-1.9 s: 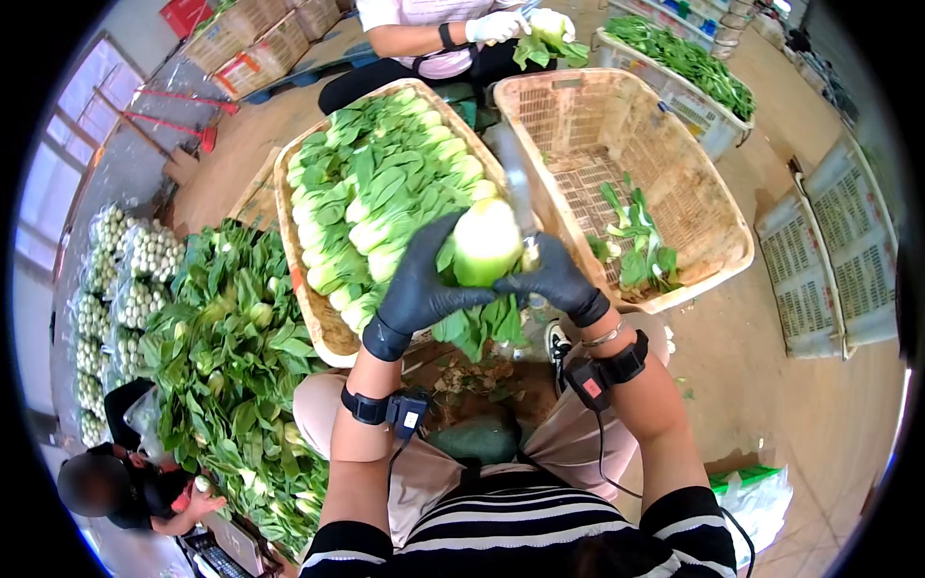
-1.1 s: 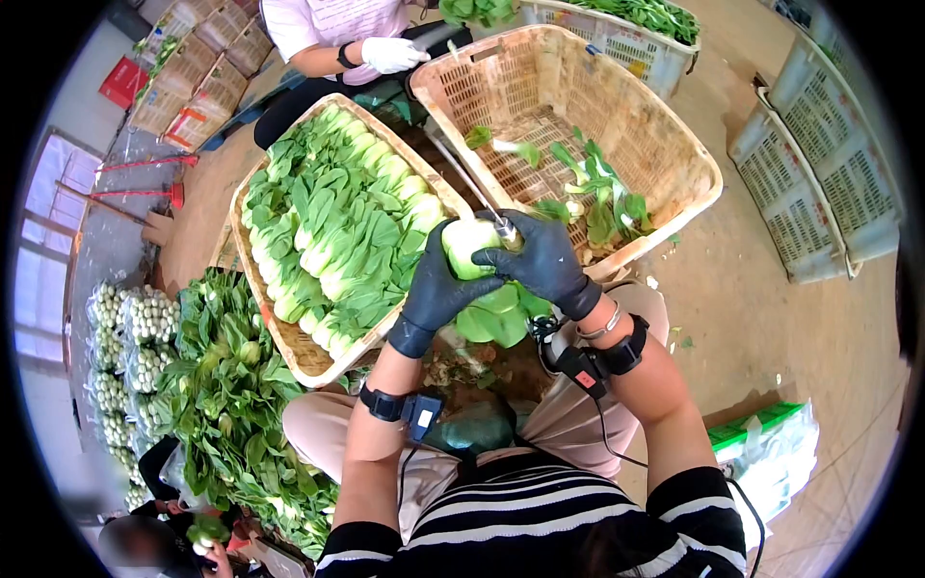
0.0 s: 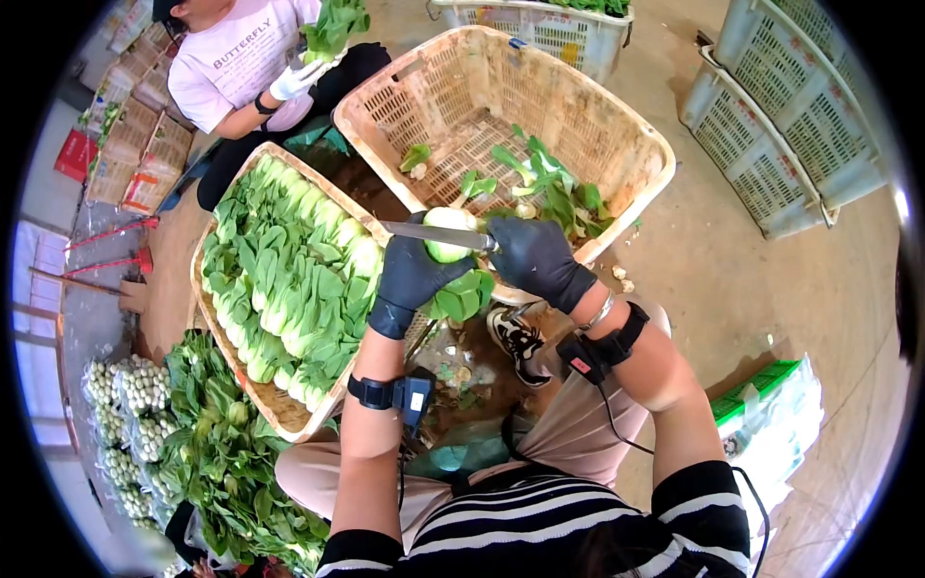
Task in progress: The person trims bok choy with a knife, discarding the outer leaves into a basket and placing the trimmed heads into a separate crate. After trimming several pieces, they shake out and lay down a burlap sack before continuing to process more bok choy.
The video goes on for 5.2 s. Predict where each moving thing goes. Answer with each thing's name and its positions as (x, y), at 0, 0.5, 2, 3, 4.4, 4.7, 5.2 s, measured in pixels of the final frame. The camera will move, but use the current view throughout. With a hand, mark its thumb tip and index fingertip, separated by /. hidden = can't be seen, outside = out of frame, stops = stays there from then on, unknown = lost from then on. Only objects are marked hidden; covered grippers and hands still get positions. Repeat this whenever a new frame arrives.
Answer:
knife with pale handle: (441, 236) (510, 212) (446, 228) (458, 207) (353, 224) (336, 221) (341, 264)
bok choy head: (454, 257) (455, 251) (476, 331) (482, 265) (254, 500) (315, 570) (404, 561)
left hand: (472, 259)/(442, 211) (472, 262)/(441, 221) (456, 303)/(484, 257) (492, 259)/(478, 219) (246, 525)/(236, 502) outside/(302, 574) (399, 565)/(407, 564)
right hand: (491, 241)/(498, 233) (528, 217)/(530, 214) (490, 279)/(470, 254) (486, 250)/(488, 204) (378, 258)/(375, 234) (373, 257)/(367, 245) (371, 292)/(364, 280)

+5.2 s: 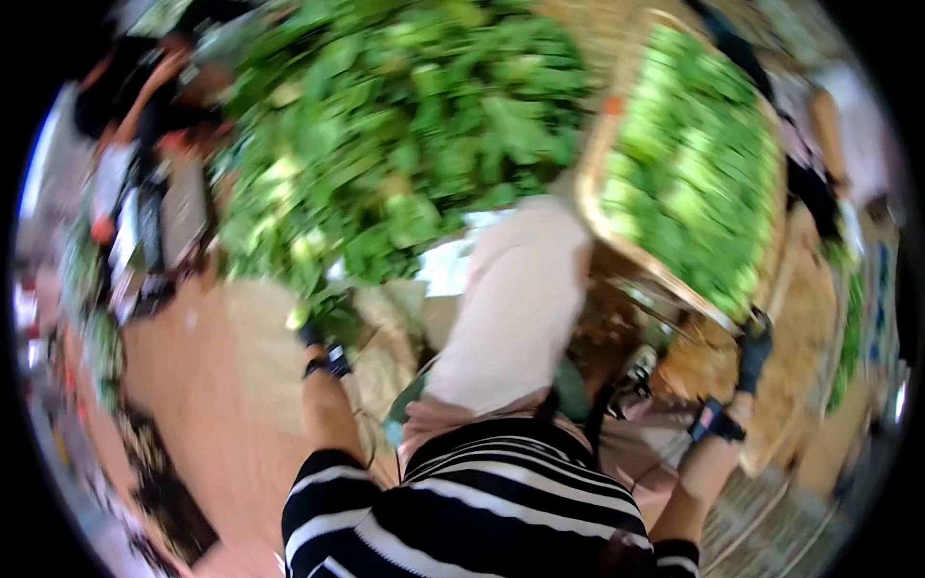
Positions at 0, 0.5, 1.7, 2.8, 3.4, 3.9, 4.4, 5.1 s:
knife with pale handle: (769, 289) (779, 294) (811, 334) (784, 374) (787, 378) (796, 364) (760, 374) (811, 382)
bok choy head: hidden (695, 237) (804, 355) (773, 381) (775, 383) (780, 379) (796, 385) (770, 381)
left hand: (315, 310)/(316, 314) (685, 205)/(697, 187) (792, 371)/(835, 320) (773, 391)/(798, 367) (774, 395)/(800, 371) (783, 387)/(804, 365) (791, 395)/(822, 370) (788, 384)/(797, 353)
right hand: (750, 315)/(753, 304) (761, 309)/(773, 298) (782, 352)/(788, 333) (768, 405)/(775, 404) (775, 406)/(783, 403) (784, 390)/(783, 391) (753, 385)/(747, 391) (802, 382)/(793, 369)

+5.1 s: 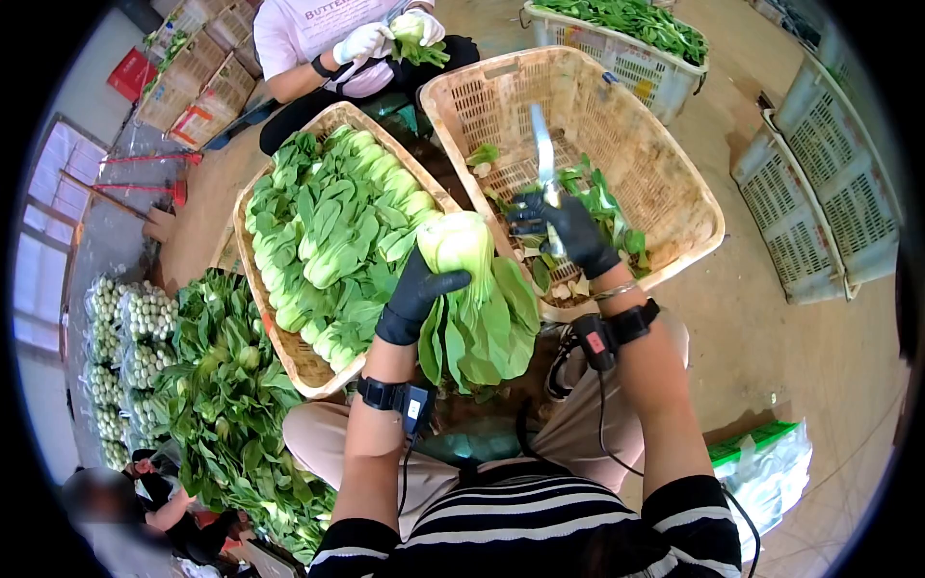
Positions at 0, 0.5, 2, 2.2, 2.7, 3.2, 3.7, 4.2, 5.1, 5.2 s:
knife with pale handle: (546, 166) (509, 188) (589, 140) (596, 155) (580, 131) (591, 123) (524, 146) (470, 195) (451, 197) (453, 195)
bok choy head: (471, 292) (506, 278) (538, 273) (536, 254) (537, 239) (531, 285) (292, 461) (370, 539) hidden hidden
left hand: (473, 271)/(467, 218) (522, 257)/(512, 214) (537, 264)/(568, 207) (532, 218)/(546, 177) (508, 173)/(552, 171) (484, 216)/(525, 211) (249, 492)/(238, 451) (353, 542)/(360, 531) (336, 277)/(310, 252) (322, 276)/(298, 254)
right hand: (528, 199)/(518, 202) (531, 238)/(538, 232) (592, 197)/(593, 174) (594, 181)/(613, 148) (573, 185)/(569, 173) (582, 179)/(580, 166) (541, 194)/(542, 187) (483, 234)/(484, 227) (466, 235)/(473, 232) (471, 234)/(478, 226)

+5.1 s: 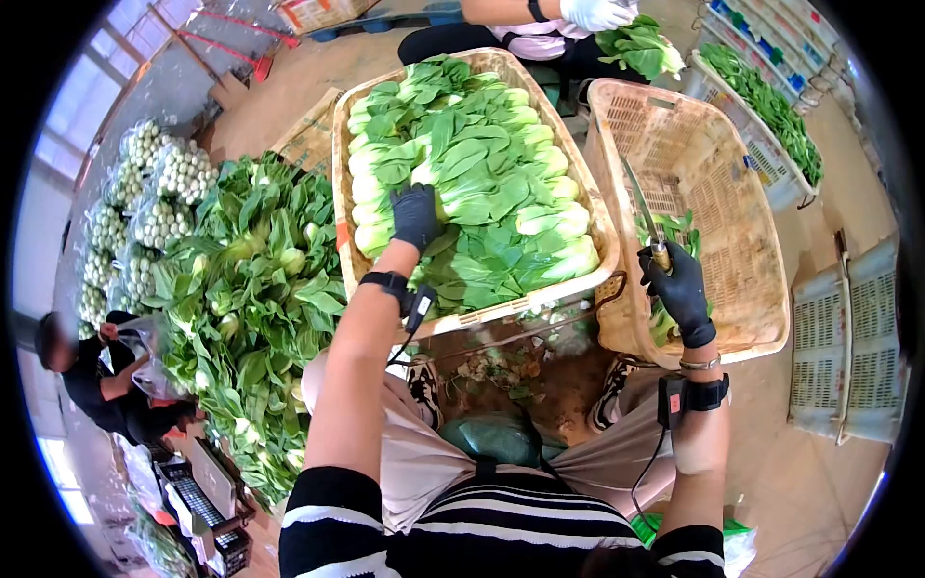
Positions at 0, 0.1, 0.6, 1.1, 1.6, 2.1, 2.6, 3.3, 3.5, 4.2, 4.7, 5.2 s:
knife with pale handle: (645, 214) (644, 213) (659, 231) (654, 263) (669, 284) (717, 309) (725, 254) (695, 269) (705, 273) (744, 250) (749, 265) (752, 270)
bok choy head: (405, 240) (406, 239) (623, 307) (628, 294) (670, 293) (718, 284) (689, 304) (681, 302) (688, 291) (685, 298) (697, 309) (685, 302)
left hand: (447, 221)/(429, 183) (439, 215)/(425, 180) (645, 305)/(610, 189) (648, 298)/(637, 240) (680, 307)/(683, 253) (724, 301)/(730, 238) (699, 316)/(702, 255) (698, 303)/(695, 248) (703, 302)/(702, 246) (706, 305)/(695, 245) (718, 291)/(714, 248) (700, 321)/(711, 264)
right hand: (645, 256)/(647, 255) (647, 257)/(650, 252) (618, 307)/(618, 276) (671, 305)/(688, 278) (704, 311)/(708, 307) (725, 315)/(724, 319) (720, 308)/(719, 282) (715, 309)/(723, 296) (726, 309)/(733, 302) (734, 291)/(736, 289) (738, 287)/(754, 266) (746, 290)/(761, 267)

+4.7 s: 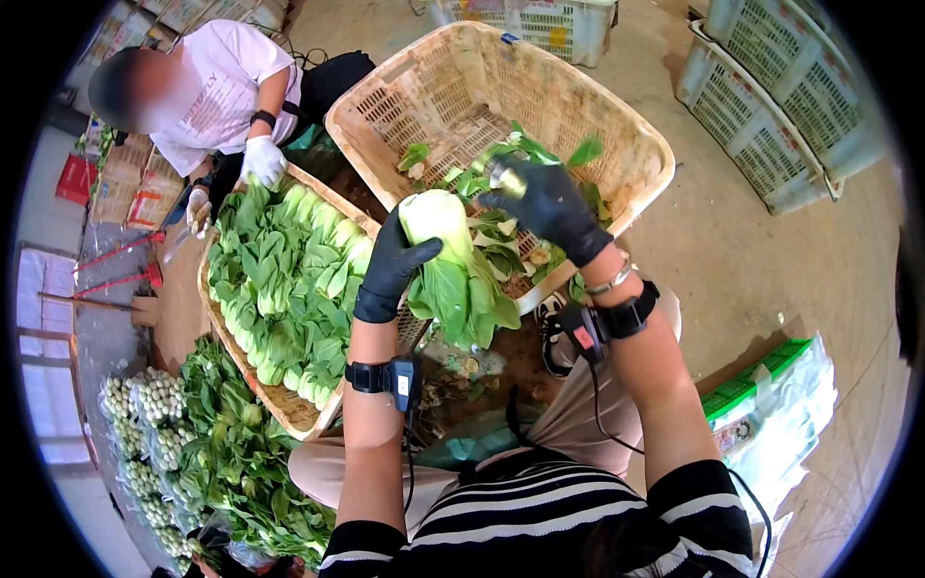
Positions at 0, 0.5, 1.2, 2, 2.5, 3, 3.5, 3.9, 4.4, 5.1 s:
knife with pale handle: (488, 163) (496, 164) (502, 126) (427, 211) (417, 229) (390, 262) (399, 267) (518, 170) (396, 193) (356, 244)
bok choy head: (449, 264) (433, 269) (476, 221) (458, 301) (437, 290) (412, 301) (416, 289) (397, 294) (323, 374) (420, 559)
left hand: (442, 238)/(432, 190) (446, 281)/(439, 208) (476, 219)/(453, 181) (436, 256)/(446, 231) (449, 284)/(432, 230) (427, 290)/(403, 248) (437, 283)/(405, 241) (418, 300)/(373, 249) (269, 374)/(278, 333) (413, 560)/(410, 549)
right hand: (490, 198)/(502, 155) (505, 190)/(510, 148) (473, 191)/(483, 159) (450, 247)/(453, 204) (462, 262)/(465, 232) (448, 263)/(446, 239) (457, 269)/(451, 249) (531, 193)/(544, 187) (415, 221)/(417, 209) (383, 278)/(389, 267)

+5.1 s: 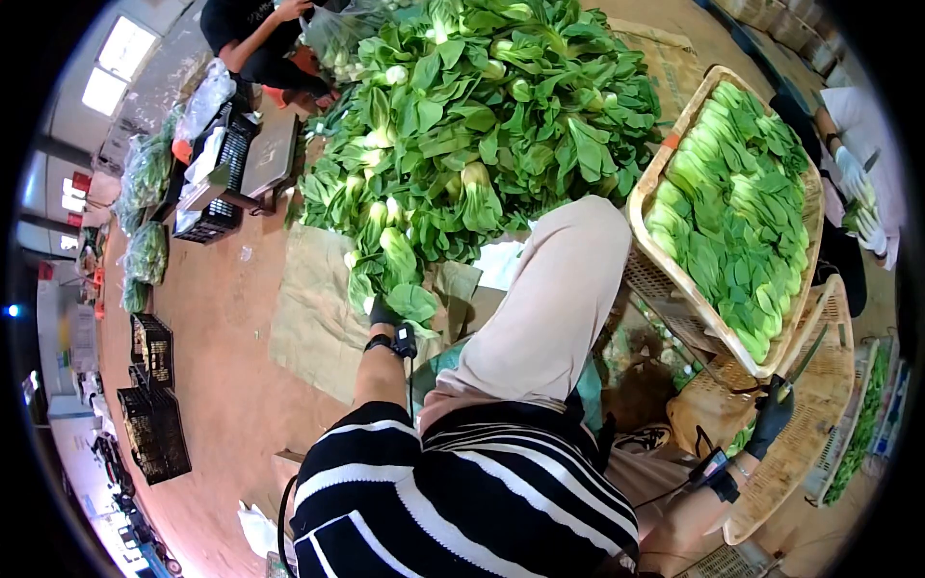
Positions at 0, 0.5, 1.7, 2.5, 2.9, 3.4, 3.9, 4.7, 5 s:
knife with pale handle: (802, 361) (809, 365) (814, 379) (822, 379) (803, 390) (797, 417) (808, 460) (810, 449) (809, 444)
bok choy head: hidden (673, 258) (654, 212) (773, 361) (759, 364) (769, 406) (765, 432) (745, 432) (750, 438)
left hand: (382, 279)/(396, 274) (465, 113)/(463, 102) (675, 196)/(698, 163) (789, 391)/(829, 349) (782, 399)/(796, 373) (780, 443)/(803, 421) (779, 463)/(798, 437) (781, 451)/(780, 436) (772, 466)/(783, 450)
right hand: (776, 375)/(776, 374) (786, 374)/(785, 376) (797, 396)/(799, 395) (791, 396)/(790, 380) (785, 423)/(792, 425) (779, 452)/(784, 454) (788, 478)/(798, 466) (785, 467)/(788, 461) (785, 468)/(792, 459)

